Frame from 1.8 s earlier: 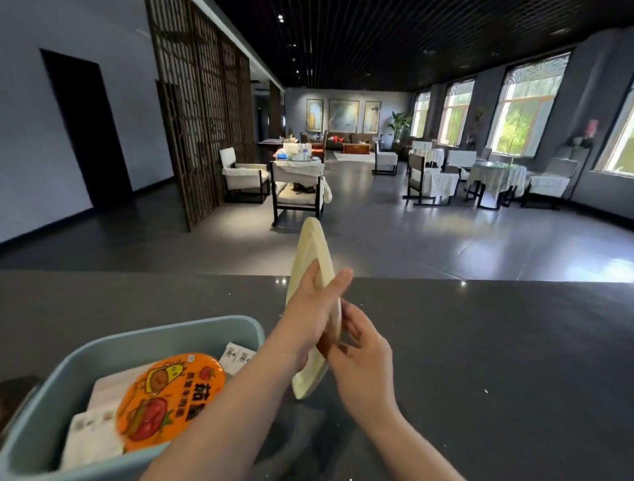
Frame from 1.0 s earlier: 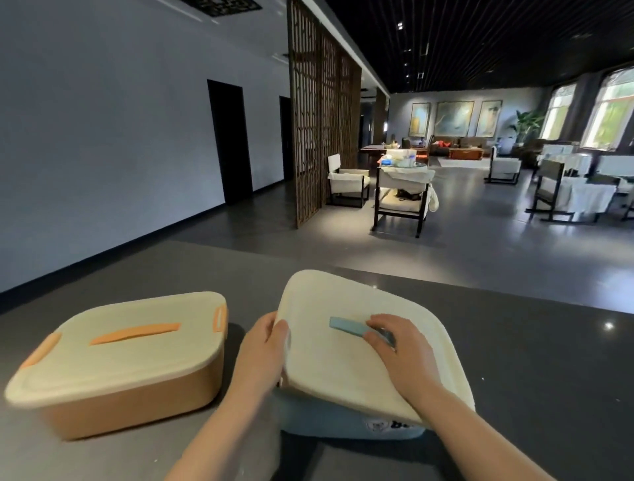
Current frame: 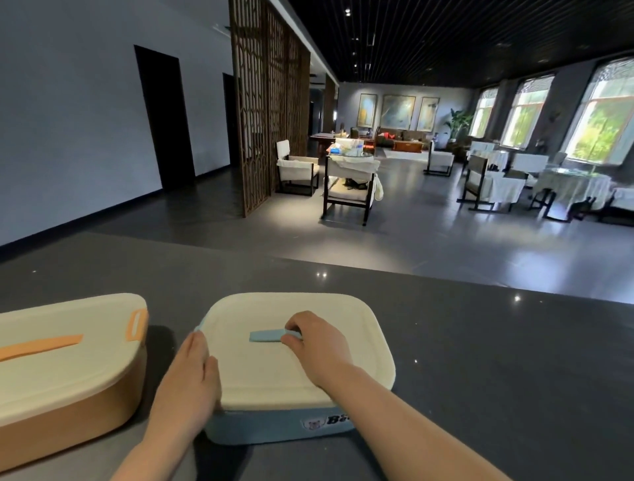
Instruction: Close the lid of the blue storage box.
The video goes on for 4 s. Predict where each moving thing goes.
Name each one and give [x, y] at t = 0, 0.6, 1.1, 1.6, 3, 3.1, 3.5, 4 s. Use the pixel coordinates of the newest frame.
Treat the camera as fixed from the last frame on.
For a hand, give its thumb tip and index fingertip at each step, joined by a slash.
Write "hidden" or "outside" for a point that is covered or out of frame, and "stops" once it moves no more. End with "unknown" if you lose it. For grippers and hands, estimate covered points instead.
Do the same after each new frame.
left hand: [209, 353]/[205, 331] [189, 345]/[189, 337] [171, 373]/[188, 350] [192, 344]/[188, 333] [209, 338]/[192, 323] [211, 339]/[192, 324] [213, 344]/[195, 332] [247, 352]/[211, 324]
right hand: [284, 330]/[288, 326] [344, 325]/[358, 303] [347, 328]/[369, 317] [340, 332]/[355, 346] [260, 356]/[272, 320] [260, 355]/[273, 320] [353, 334]/[366, 315] [354, 354]/[379, 329]

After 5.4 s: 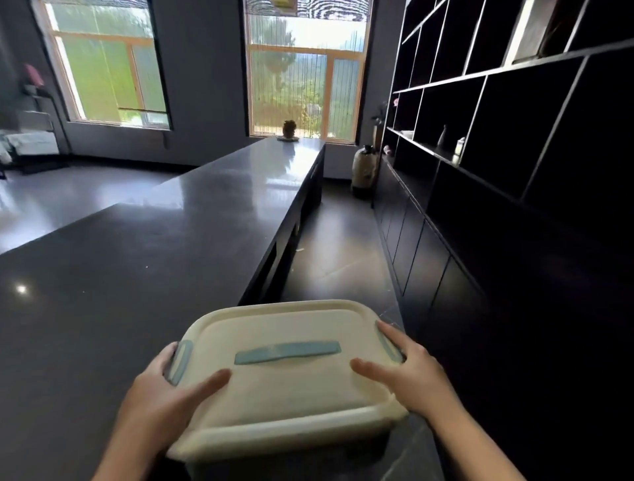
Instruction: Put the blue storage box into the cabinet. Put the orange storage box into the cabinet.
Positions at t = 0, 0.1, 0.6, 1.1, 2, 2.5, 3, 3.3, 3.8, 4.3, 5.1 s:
blue storage box: [287, 422] [296, 383] [334, 269] [361, 227] [376, 191] [398, 187] [405, 186] [406, 184] [409, 177] [408, 173] hidden
cream lid with blue handle: [287, 365] [298, 334] [337, 240] [364, 203] [378, 173] [401, 171] [409, 172] [410, 171] [412, 165] [412, 162] hidden
left hand: [229, 380]/[184, 338] [249, 341]/[209, 309] [312, 231]/[291, 219] [347, 195]/[330, 190] [365, 168]/[357, 165] [390, 164]/[385, 162] [404, 165]/[403, 163] [405, 166]/[405, 164] [409, 164]/[409, 162] [408, 166]/[412, 166] [378, 179]/[382, 179]
right hand: [354, 362]/[375, 316] [355, 333]/[374, 299] [370, 244]/[387, 238] [389, 204]/[401, 200] [394, 175]/[404, 174] [416, 172]/[424, 173] [418, 173]/[426, 175] [411, 172]/[425, 175] [406, 166]/[424, 171] [409, 166]/[420, 167] [364, 180]/[366, 179]

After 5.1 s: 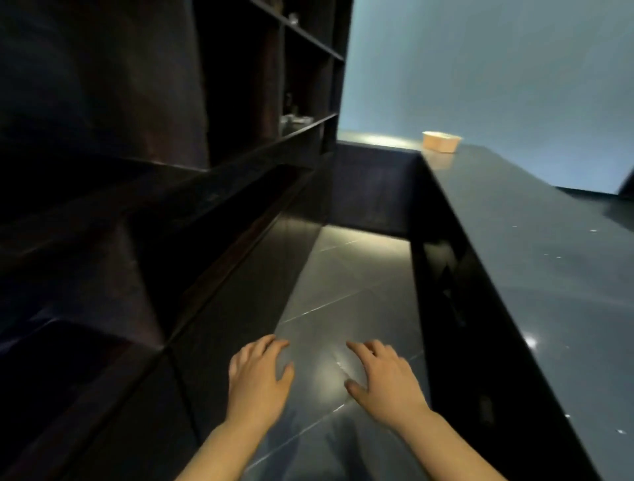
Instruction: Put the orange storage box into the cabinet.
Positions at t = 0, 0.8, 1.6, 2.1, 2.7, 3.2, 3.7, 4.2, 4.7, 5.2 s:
orange storage box with cream lid: [441, 142] [441, 142] [441, 142] [441, 142] [441, 142] [441, 142] [437, 142] [437, 144] [448, 151] [434, 161]
left hand: [292, 357]/[288, 332] [359, 213]/[360, 208] [374, 176]/[374, 173] [380, 157]/[380, 155] [401, 142]/[401, 141] [415, 132]/[416, 131] [428, 132]/[429, 133] [432, 133]/[433, 134] [449, 138]/[454, 139] [447, 148]/[456, 149]
right hand: [343, 378]/[345, 336] [384, 216]/[391, 204] [401, 176]/[405, 171] [404, 164]/[408, 165] [421, 148]/[424, 147] [432, 136]/[437, 135] [445, 137]/[452, 138] [449, 138]/[455, 139] [451, 141]/[458, 143] [429, 147]/[430, 149]

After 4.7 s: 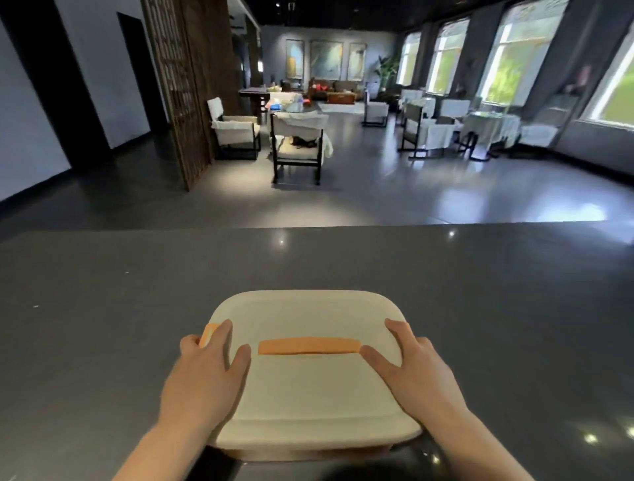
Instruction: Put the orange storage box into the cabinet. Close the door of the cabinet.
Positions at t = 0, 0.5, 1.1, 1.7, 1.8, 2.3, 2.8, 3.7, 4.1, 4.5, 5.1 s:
orange storage box with cream lid: [310, 372] outside outside outside outside outside outside hidden hidden hidden hidden
left hand: [245, 341]/[231, 318] outside outside outside outside outside outside unknown
right hand: [367, 343]/[387, 319] outside outside unknown

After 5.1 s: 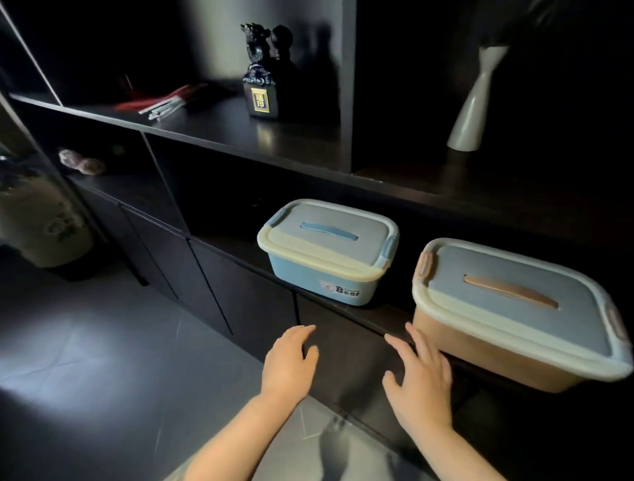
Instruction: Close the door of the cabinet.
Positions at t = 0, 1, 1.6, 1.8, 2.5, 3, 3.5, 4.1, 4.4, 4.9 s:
dark cabinet door: [362, 367] [362, 367] [384, 389] [393, 409] outside outside outside stops
dark cabinet door: [250, 296] [250, 296] [250, 296] [250, 296] [250, 296] [250, 296] [250, 296] [244, 301] [244, 303] [209, 310]
left hand: [313, 344]/[314, 321] [257, 328]/[267, 312] [269, 322]/[287, 312] [269, 352]/[279, 347] outside outside [241, 317]/[259, 299] [262, 305]/[279, 282] [263, 309]/[274, 292] [200, 346]/[207, 342]
right hand: [386, 372]/[384, 335] [290, 335]/[304, 295] [279, 331]/[297, 300] [269, 337]/[283, 330] outside outside [265, 324]/[282, 316] [294, 294]/[308, 300] [287, 310]/[285, 315] [208, 368]/[202, 369]

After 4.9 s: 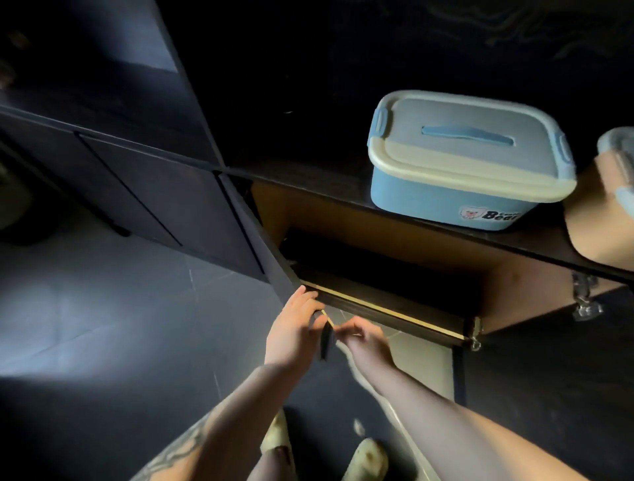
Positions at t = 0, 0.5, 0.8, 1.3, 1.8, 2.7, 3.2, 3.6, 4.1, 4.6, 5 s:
blue storage box: [461, 178] [461, 178] [461, 178] [461, 178] [449, 180] [348, 221] [286, 292] [330, 307] [336, 292] [337, 282] [338, 271]
cream lid with blue handle: [469, 142] [469, 142] [469, 142] [469, 142] [465, 140] [348, 195] [280, 269] [325, 290] [333, 278] [334, 274] [336, 263]
dark cabinet door: [272, 260] [237, 265] [213, 282] [236, 264] stops
left hand: [321, 312]/[322, 305] [162, 365]/[169, 328] [87, 330]/[100, 301] [262, 231]/[275, 211] [402, 145]/[393, 122] [258, 196]/[247, 172] [209, 278]/[199, 257] [277, 298]/[270, 282] [306, 281]/[296, 265] [326, 290]/[321, 274] [325, 278]/[324, 264]
right hand: [336, 335]/[333, 338] [161, 380]/[173, 360] [119, 360]/[134, 335] [299, 254]/[306, 231] [507, 165]/[550, 143] [409, 193]/[459, 173] [337, 264]/[366, 244] [373, 293]/[379, 277] [362, 289]/[378, 277] [328, 295]/[333, 281] [334, 285]/[335, 269]

